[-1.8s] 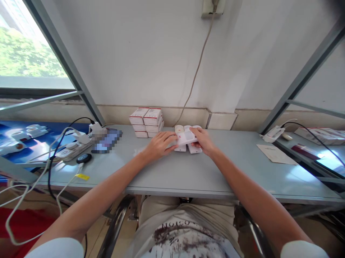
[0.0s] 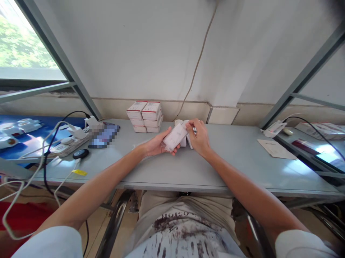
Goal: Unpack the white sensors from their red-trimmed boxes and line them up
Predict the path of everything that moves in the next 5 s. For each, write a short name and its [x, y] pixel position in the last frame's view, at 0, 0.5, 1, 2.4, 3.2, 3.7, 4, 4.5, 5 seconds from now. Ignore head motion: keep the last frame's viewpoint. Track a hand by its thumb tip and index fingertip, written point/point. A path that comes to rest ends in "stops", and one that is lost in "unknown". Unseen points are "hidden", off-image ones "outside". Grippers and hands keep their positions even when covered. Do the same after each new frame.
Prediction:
left hand: [173, 126]/[182, 142] [174, 126]/[182, 141] [177, 133]/[177, 139] [181, 135]/[178, 140] [180, 136]/[180, 140] [181, 151]/[183, 141] [180, 150]/[182, 143] [181, 146]/[181, 144] [181, 143]/[180, 144]

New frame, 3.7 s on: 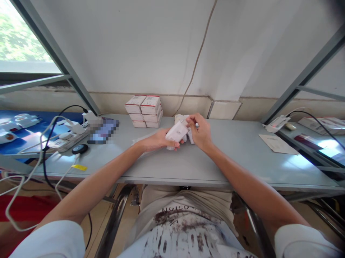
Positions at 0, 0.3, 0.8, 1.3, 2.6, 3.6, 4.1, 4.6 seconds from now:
white sensor: [177, 133] [177, 133] [176, 134] [175, 135] [171, 125] [176, 126] stops
clear plastic bag: [178, 131] [178, 131] [177, 132] [176, 133] [175, 121] [181, 122] stops
left hand: [181, 146]/[183, 137] [180, 145]/[182, 138] [181, 141]/[181, 139] [181, 138]/[180, 139] [176, 126]/[175, 132] [176, 132]/[175, 119] [182, 139]/[176, 116] [180, 135]/[175, 121]
right hand: [188, 118]/[187, 122] [188, 119]/[188, 123] [188, 119]/[187, 124] [187, 121]/[187, 125] [188, 119]/[190, 118] [173, 129]/[177, 126] [179, 124]/[182, 122] [175, 127]/[177, 120]

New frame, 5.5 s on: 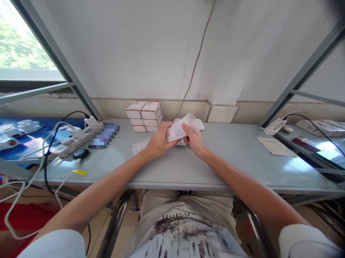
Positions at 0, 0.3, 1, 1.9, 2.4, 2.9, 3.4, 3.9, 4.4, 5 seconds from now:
white sensor: [178, 131] [178, 131] [179, 130] [179, 130] [185, 125] [196, 118] [194, 120] [193, 120] [191, 121] [204, 113]
clear plastic bag: [183, 126] [183, 126] [184, 126] [183, 127] [189, 123] [199, 117] [198, 117] [197, 118] [196, 118] [207, 112]
red-trimmed white box: [150, 110] [150, 110] [150, 110] [150, 110] [150, 110] [150, 110] [150, 107] [150, 108] [150, 108] [174, 116]
left hand: [179, 140]/[175, 125] [181, 142]/[175, 125] [181, 141]/[177, 126] [179, 140]/[175, 126] [173, 131]/[170, 119] [160, 121]/[151, 105] [156, 117]/[153, 108] [155, 117]/[152, 110] [158, 119]/[154, 110] [163, 128]/[167, 126]
right hand: [182, 123]/[185, 132] [184, 122]/[186, 133] [188, 119]/[188, 131] [188, 119]/[185, 132] [195, 117]/[192, 129] [210, 112]/[203, 124] [207, 113]/[200, 127] [205, 113]/[199, 127] [204, 113]/[199, 127] [211, 109]/[212, 119]

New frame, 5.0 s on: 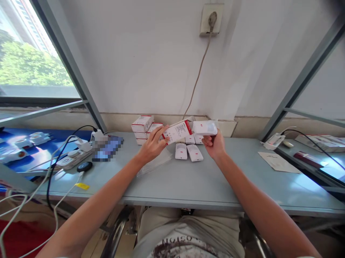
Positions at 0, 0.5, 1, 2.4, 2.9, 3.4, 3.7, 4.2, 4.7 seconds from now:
red-trimmed white box: [177, 132] [179, 134] [176, 137] [176, 152] [177, 153] [176, 155] [176, 156] [175, 156] [175, 152]
left hand: [166, 142]/[170, 141] [165, 143]/[173, 140] [168, 145]/[170, 133] [177, 145]/[176, 135] [178, 145]/[175, 136] [179, 147]/[179, 134] [179, 147]/[178, 137] [178, 146]/[176, 138] [176, 143]/[174, 134]

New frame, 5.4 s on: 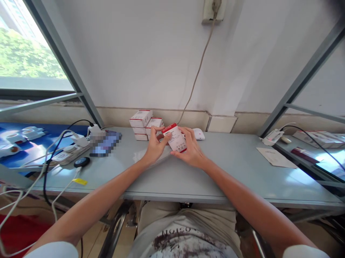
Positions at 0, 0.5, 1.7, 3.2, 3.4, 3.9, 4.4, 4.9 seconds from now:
red-trimmed white box: [175, 138] [204, 120] [218, 131] [221, 134] stops
white sensor: hidden [194, 148] [194, 148] [198, 133] [194, 134] [184, 138] [181, 138] [174, 134]
clear plastic bag: hidden hidden [156, 156] [160, 150] [161, 151] [172, 143] hidden hidden
left hand: [170, 133]/[163, 130] [173, 141]/[171, 134] [167, 149]/[160, 150] [169, 138]/[167, 140] [170, 139]/[168, 142] [171, 140]/[170, 141] [180, 151]/[181, 135] [174, 137]/[173, 129]
right hand: [171, 153]/[178, 128] [203, 129]/[207, 119] [209, 130]/[210, 130] [197, 129]/[203, 125] [196, 125]/[197, 128] [185, 133]/[189, 132] [186, 132]/[189, 133] [181, 138]/[183, 130]

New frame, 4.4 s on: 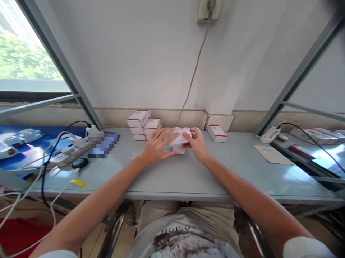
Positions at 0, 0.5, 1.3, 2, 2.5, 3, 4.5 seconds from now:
white sensor: [178, 137] [171, 134] [168, 151] [170, 148] [171, 133] [175, 142] [184, 133]
clear plastic bag: hidden hidden [167, 156] [172, 147] [175, 129] [181, 137] [188, 131]
red-trimmed white box: [139, 119] [139, 119] [139, 119] [139, 119] [139, 119] [139, 119] [156, 119]
left hand: [178, 150]/[178, 134] [172, 137]/[171, 129] [171, 134]/[179, 152] [170, 136]/[180, 148] [171, 139]/[169, 128] [178, 149]/[178, 136] [153, 132]/[146, 119]
right hand: [183, 131]/[187, 132] [178, 137]/[180, 129] [181, 136]/[180, 141] [185, 130]/[184, 135] [178, 136]/[182, 132] [179, 134]/[180, 143] [197, 122]/[194, 132]

